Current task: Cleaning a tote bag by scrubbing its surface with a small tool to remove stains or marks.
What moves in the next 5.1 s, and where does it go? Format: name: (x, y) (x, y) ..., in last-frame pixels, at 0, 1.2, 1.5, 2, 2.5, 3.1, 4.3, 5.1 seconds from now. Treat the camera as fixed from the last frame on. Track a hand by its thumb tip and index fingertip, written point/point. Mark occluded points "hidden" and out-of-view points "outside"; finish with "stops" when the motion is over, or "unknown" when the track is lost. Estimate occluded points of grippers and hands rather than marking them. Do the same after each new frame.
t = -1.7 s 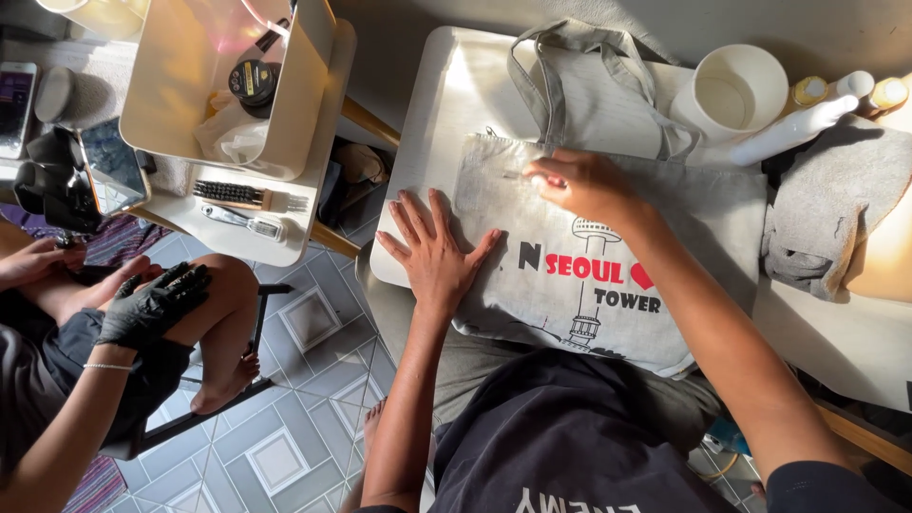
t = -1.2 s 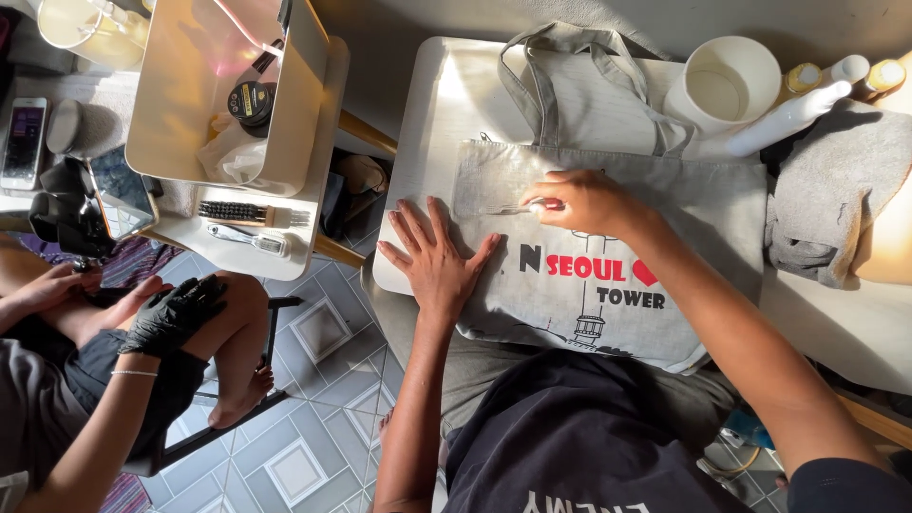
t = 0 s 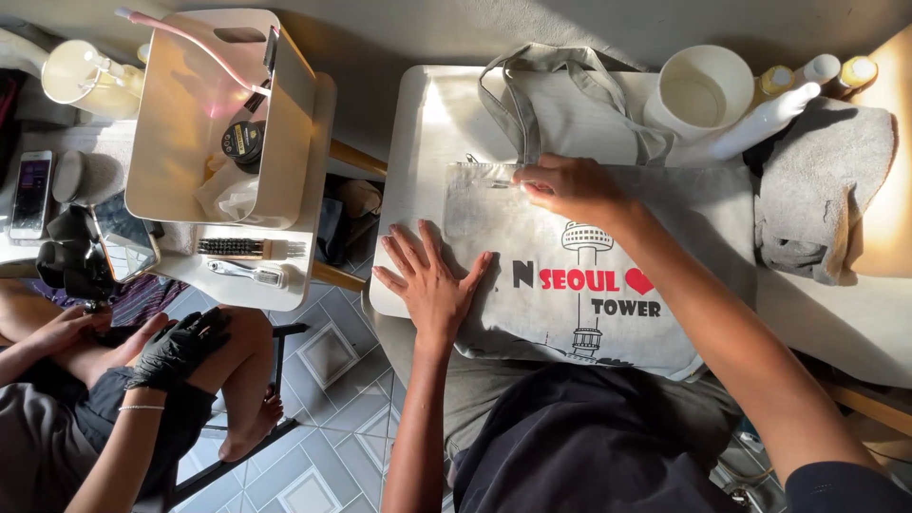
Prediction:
small white scrubbing brush: (519, 185) (494, 191) (493, 193) (518, 182) (497, 221) (493, 201) (528, 219) (547, 193)
right hand: (526, 201)/(521, 191) (498, 194)/(491, 186) (495, 195)/(491, 187) (518, 192)/(513, 186) (500, 224)/(493, 216) (492, 211)/(486, 203) (534, 223)/(525, 211) (551, 206)/(545, 197)

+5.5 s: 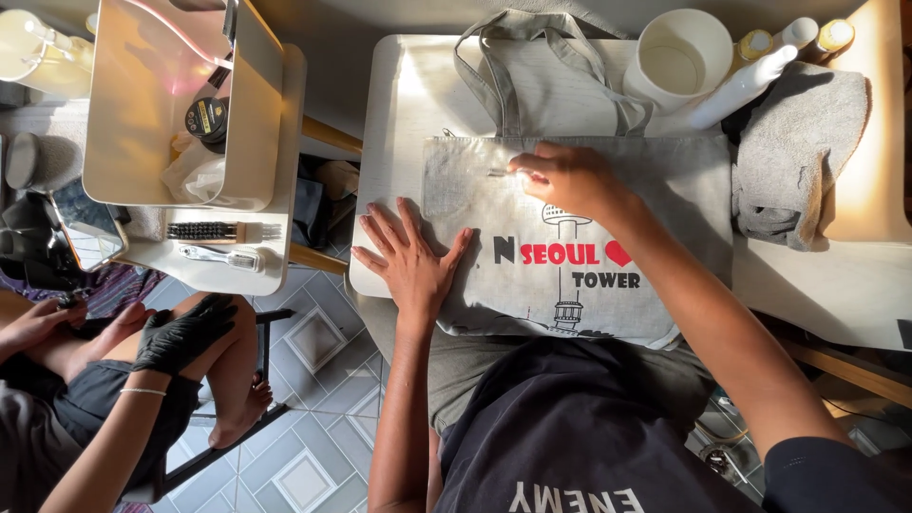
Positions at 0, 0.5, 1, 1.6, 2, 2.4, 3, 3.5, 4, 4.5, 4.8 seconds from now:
small white scrubbing brush: (520, 174) (514, 193) (522, 174) (523, 170) (531, 164) (527, 171) (529, 173) (503, 200) (497, 182) (495, 173) (491, 156)
right hand: (525, 189)/(522, 179) (518, 200)/(507, 184) (530, 189)/(521, 176) (528, 183)/(517, 171) (535, 177)/(527, 172) (534, 186)/(528, 178) (533, 186)/(527, 174) (507, 202)/(499, 193) (498, 188)/(492, 180) (495, 186)/(486, 176) (492, 168)/(487, 160)

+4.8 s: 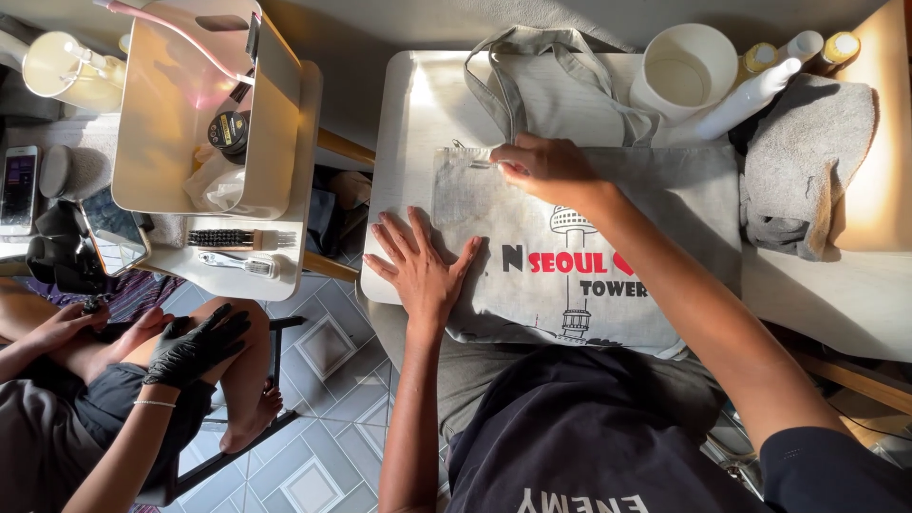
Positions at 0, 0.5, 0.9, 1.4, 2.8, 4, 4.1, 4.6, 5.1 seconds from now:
small white scrubbing brush: (502, 165) (508, 201) (525, 197) (548, 170) (584, 183) (591, 191) stops
left hand: (478, 239)/(409, 211) (477, 238)/(409, 210) (478, 239)/(411, 210) (478, 240)/(411, 211) (498, 240)/(443, 208) (504, 239)/(457, 202) (504, 238)/(457, 202) (506, 238)/(457, 201) (505, 235)/(450, 197)
right hand: (502, 177)/(497, 169) (513, 203)/(508, 194) (531, 199)/(523, 188) (552, 183)/(543, 175) (587, 192)/(577, 183) (592, 198)/(586, 187) stops

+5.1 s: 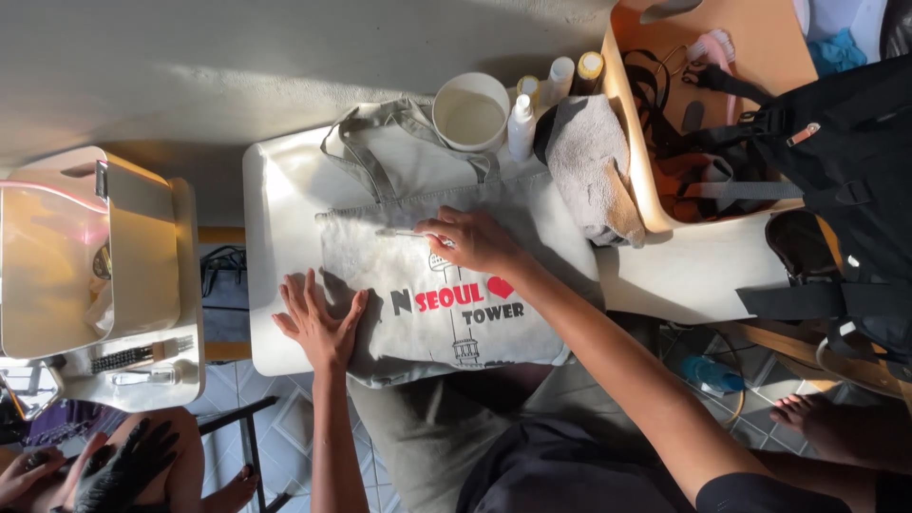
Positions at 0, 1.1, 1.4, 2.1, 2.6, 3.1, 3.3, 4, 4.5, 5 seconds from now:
small white scrubbing brush: (425, 234) (417, 226) (418, 231) (423, 232) (425, 229) (429, 229) (438, 232) (420, 256) (424, 239) (412, 243)
left hand: (365, 293)/(310, 270) (421, 384)/(404, 377) (468, 391)/(440, 377) (343, 282)/(321, 274) (377, 287)/(324, 265) (392, 314)/(323, 268) (396, 314)/(321, 274) (381, 309)/(323, 269) stops

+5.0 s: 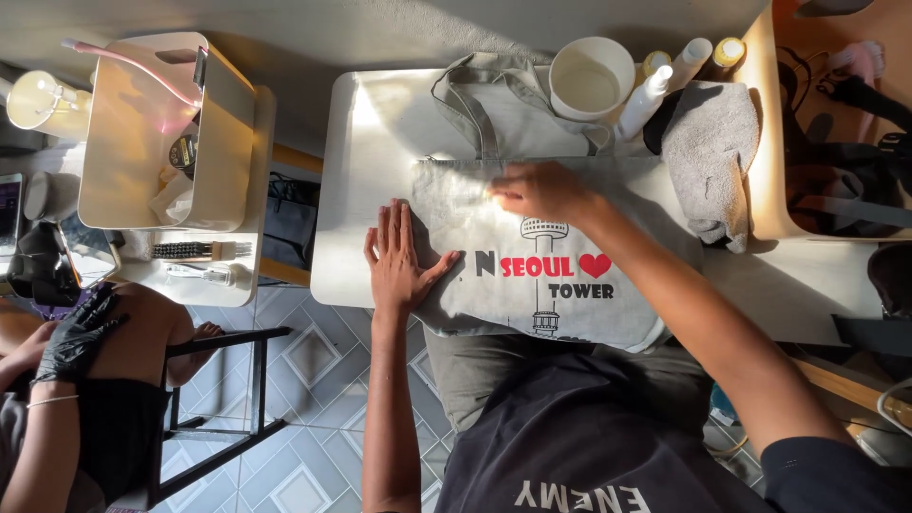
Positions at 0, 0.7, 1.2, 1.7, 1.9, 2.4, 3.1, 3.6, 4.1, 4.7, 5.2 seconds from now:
small white scrubbing brush: (497, 195) (486, 174) (488, 169) (500, 177) (510, 166) (502, 207) (515, 197) (507, 187) (497, 211) (483, 213) (498, 201)
right hand: (501, 199)/(502, 196) (489, 187)/(483, 183) (495, 178)/(489, 172) (505, 180)/(504, 174) (512, 176)/(509, 169) (514, 203)/(511, 196) (520, 199)/(519, 194) (514, 196)/(509, 190) (505, 213)/(503, 207) (488, 214)/(482, 212) (506, 208)/(495, 203)

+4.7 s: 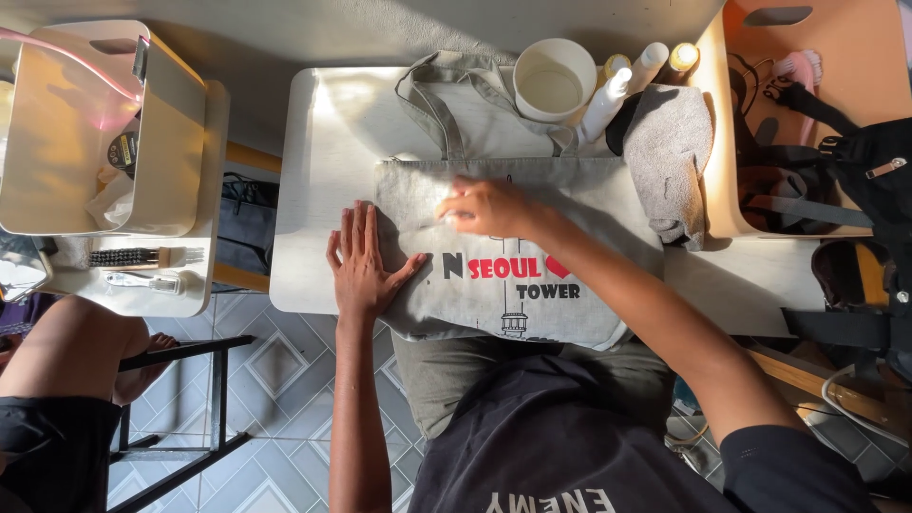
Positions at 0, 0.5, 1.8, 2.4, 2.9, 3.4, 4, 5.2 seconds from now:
small white scrubbing brush: (449, 217) (464, 204) (487, 204) (475, 216) (483, 182) (476, 208) (482, 194) (483, 186)
right hand: (454, 217)/(447, 215) (471, 211)/(460, 206) (495, 205)/(490, 201) (486, 213)/(477, 208) (489, 191)/(481, 183) (486, 208)/(480, 200) (488, 202)/(479, 196) (492, 194)/(484, 185)

